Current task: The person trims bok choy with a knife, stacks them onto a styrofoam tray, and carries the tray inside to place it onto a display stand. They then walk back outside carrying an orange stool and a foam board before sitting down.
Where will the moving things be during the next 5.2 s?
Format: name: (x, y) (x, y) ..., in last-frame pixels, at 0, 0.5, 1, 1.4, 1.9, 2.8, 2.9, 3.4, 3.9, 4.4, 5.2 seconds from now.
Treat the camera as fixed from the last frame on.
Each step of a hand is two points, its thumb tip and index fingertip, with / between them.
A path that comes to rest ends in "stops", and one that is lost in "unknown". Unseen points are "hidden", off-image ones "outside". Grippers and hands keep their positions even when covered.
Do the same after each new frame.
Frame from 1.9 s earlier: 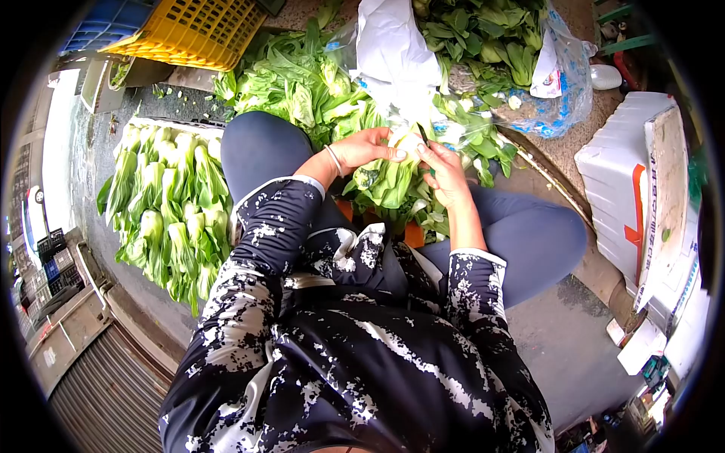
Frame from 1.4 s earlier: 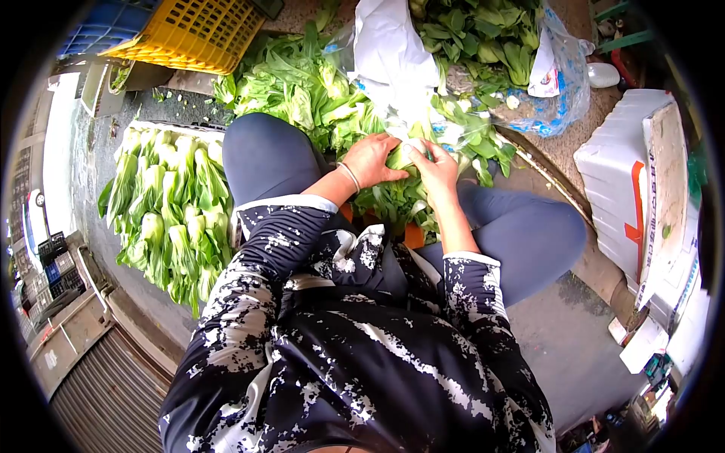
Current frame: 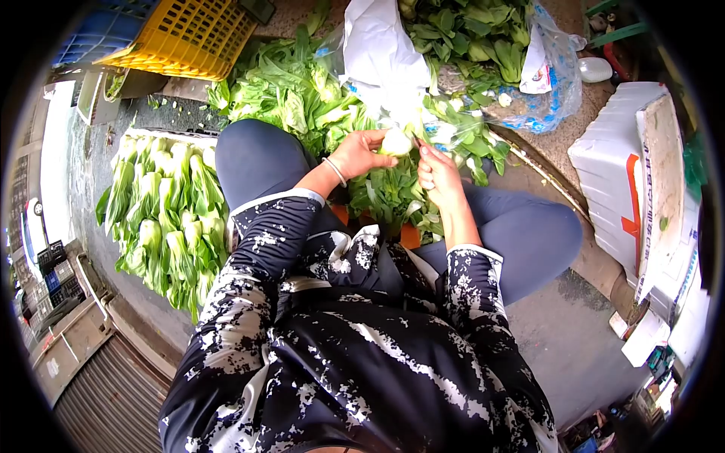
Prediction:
small knife with green handle: (417, 142) (401, 143) (380, 145) (347, 192) hidden hidden hidden (405, 92) (368, 86) (373, 86) (414, 81)
bok choy head: (397, 144) (373, 130) (302, 161) (284, 215) (88, 225) hidden hidden hidden hidden hidden hidden
bok choy head: hidden hidden hidden hidden hidden (437, 15) (427, 14) (346, 70) (373, 77) (371, 86) (366, 106)
left hand: (398, 159)/(400, 138) (349, 111)/(365, 111) (279, 145)/(309, 121) (284, 206)/(293, 185) (104, 223)/(85, 217) (372, 99)/(369, 94) (370, 88)/(370, 92) (356, 78)/(351, 65) (379, 95)/(373, 67) (378, 104)/(382, 87) (369, 92)/(383, 91)
right hand: (424, 148)/(415, 141) (428, 147)/(424, 149) (385, 149)/(375, 142) (328, 196)/(334, 193) (359, 180)/(368, 173) (441, 15)/(448, 14) (437, 11)/(441, 10) (387, 105)/(393, 92) (374, 91)/(393, 61) (383, 91)/(386, 71) (388, 93)/(390, 85)

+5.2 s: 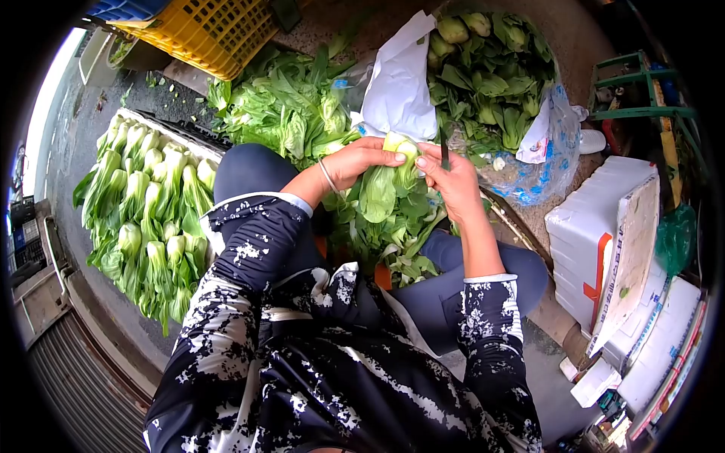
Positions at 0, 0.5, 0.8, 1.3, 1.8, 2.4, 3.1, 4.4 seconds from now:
small knife with green handle: (444, 154) (452, 158) (463, 150) (442, 172) (429, 201) (508, 136) (484, 119) (509, 161)
bok choy head: (392, 168) (389, 183) (403, 172) (394, 182) (55, 233) hidden hidden hidden
large bok choy head: hidden hidden hidden hidden hidden hidden (490, 97) (490, 116)
left hand: (401, 156)/(411, 155) (401, 178)/(402, 182) (374, 141)/(396, 145) (393, 202)/(396, 191) (65, 236)/(48, 228) (199, 146)/(189, 119) (383, 130)/(382, 117) (377, 145)/(379, 126)
right hand: (419, 162)/(418, 150) (431, 166)/(443, 149) (439, 153)/(441, 143) (405, 188)/(412, 159) (401, 203)/(402, 185) (508, 108)/(503, 102) (496, 100)/(497, 109) (500, 130)/(505, 131)

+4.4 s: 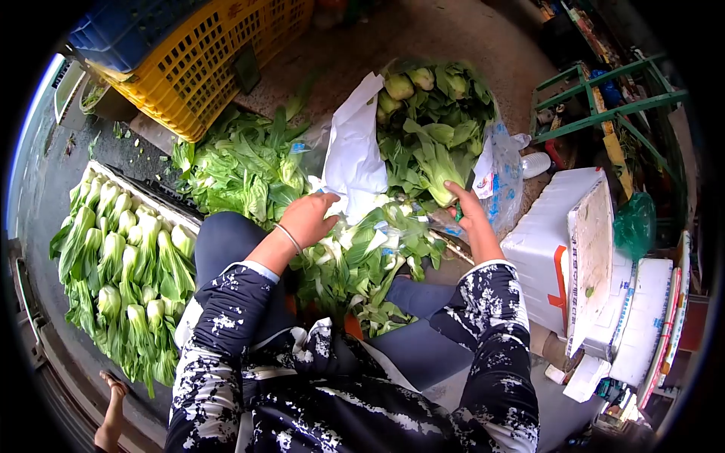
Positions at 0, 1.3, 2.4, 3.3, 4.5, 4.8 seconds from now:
small knife with green handle: (458, 211) (364, 217) (388, 220) (403, 250) (413, 220) (395, 218)
large bok choy head: (437, 171) (354, 198) (354, 207) (368, 251) (374, 243) (367, 219)
left hand: (336, 219)/(336, 200) (359, 220)/(335, 178) (367, 235)/(349, 195) (363, 276)/(377, 227) (375, 273)/(383, 222) (367, 241)/(361, 200)
right hand: (447, 184)/(452, 182) (367, 230)/(388, 200) (375, 221)/(378, 195) (397, 256)/(390, 227) (417, 218)/(411, 227) (403, 218)/(392, 229)

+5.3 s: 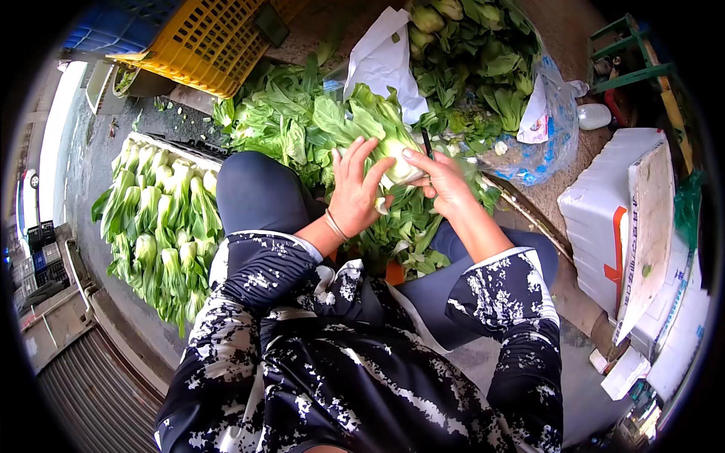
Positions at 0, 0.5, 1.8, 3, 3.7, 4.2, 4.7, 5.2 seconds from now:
small knife with green handle: (428, 147) (427, 172) (394, 167) (402, 162) (411, 181) (420, 165) (430, 149) (396, 160)
large bok choy head: (386, 138) (370, 152) (362, 161) (352, 154) (353, 155) (381, 164) (354, 132) (350, 180)
left hand: (384, 196)/(390, 160) (364, 156)/(385, 143) (352, 140)/(373, 142) (348, 176)/(369, 154) (356, 193)/(359, 145) (368, 225)/(372, 163) (385, 177)/(379, 143) (372, 195)/(370, 167)
right hand: (408, 154)/(407, 154) (394, 191)/(405, 143) (386, 174)/(392, 141) (387, 181)/(388, 164) (406, 163)/(404, 158) (409, 171)/(382, 176) (404, 161)/(413, 139) (394, 169)/(402, 132)

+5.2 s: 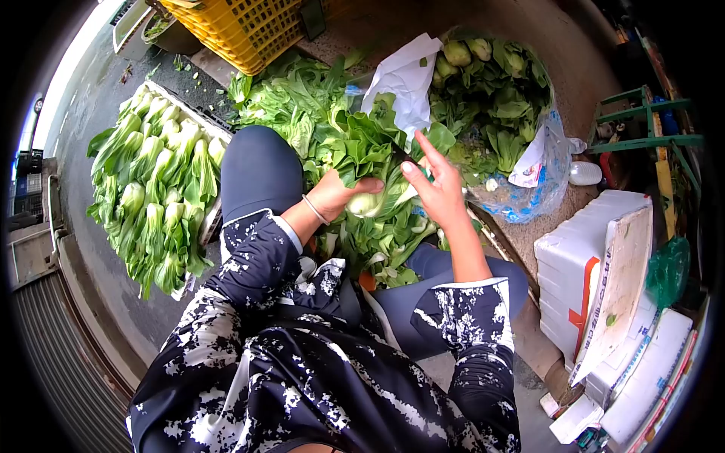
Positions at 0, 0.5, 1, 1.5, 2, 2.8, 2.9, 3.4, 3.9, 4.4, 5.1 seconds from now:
small knife with green handle: (410, 160) (395, 168) (381, 177) (374, 176) (366, 175) (431, 193) (413, 198) (402, 201) (386, 205) hidden hidden
large bok choy head: (364, 168) (367, 180) (364, 176) (362, 177) (360, 154) (355, 155) (351, 152) (359, 173) (329, 206) (56, 215) (81, 211)
left hand: (381, 186)/(384, 161) (365, 183)/(386, 181) (357, 160)/(375, 168) (339, 166)/(382, 175) (345, 138)/(381, 143) (349, 138)/(381, 145) (357, 151)/(389, 156) (343, 194)/(368, 177) (304, 188)/(315, 173) (49, 237)/(53, 225) (66, 213)/(65, 212)
right hand: (407, 167)/(420, 137) (480, 144)/(493, 133) (385, 187)/(384, 165) (488, 146)/(500, 133) (367, 187)/(398, 152) (441, 161)/(422, 160) (422, 164)/(396, 170) (392, 204)/(395, 189) (356, 245)/(365, 197) (362, 207)/(369, 194) (392, 230)/(401, 221)

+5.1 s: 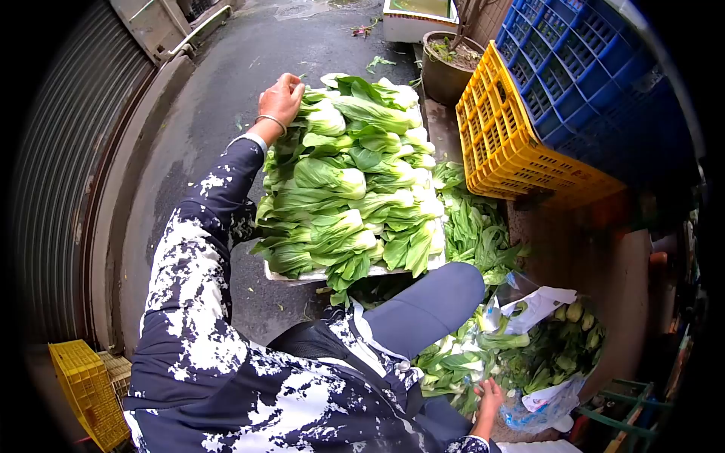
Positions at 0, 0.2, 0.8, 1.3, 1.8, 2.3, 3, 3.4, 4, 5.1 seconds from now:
large bok choy head: (317, 117) (335, 114) hidden hidden hidden hidden hidden hidden hidden hidden
orange plastic stool: (414, 385) (414, 385) (414, 385) (414, 385) (414, 385) (414, 385) (461, 415) outside hidden hidden
left hand: (305, 93)/(300, 89) (343, 122)/(337, 106) (550, 249)/(553, 231) (552, 358)/(556, 352) (536, 389)/(536, 384) (522, 388)/(523, 386) (558, 367)/(557, 366) (629, 393)/(625, 392) unknown
right hand: (487, 383)/(489, 380) (502, 374)/(500, 372) (549, 359)/(549, 357) (561, 343)/(555, 347) outside (419, 415)/(414, 414) (465, 444)/(458, 445) unknown

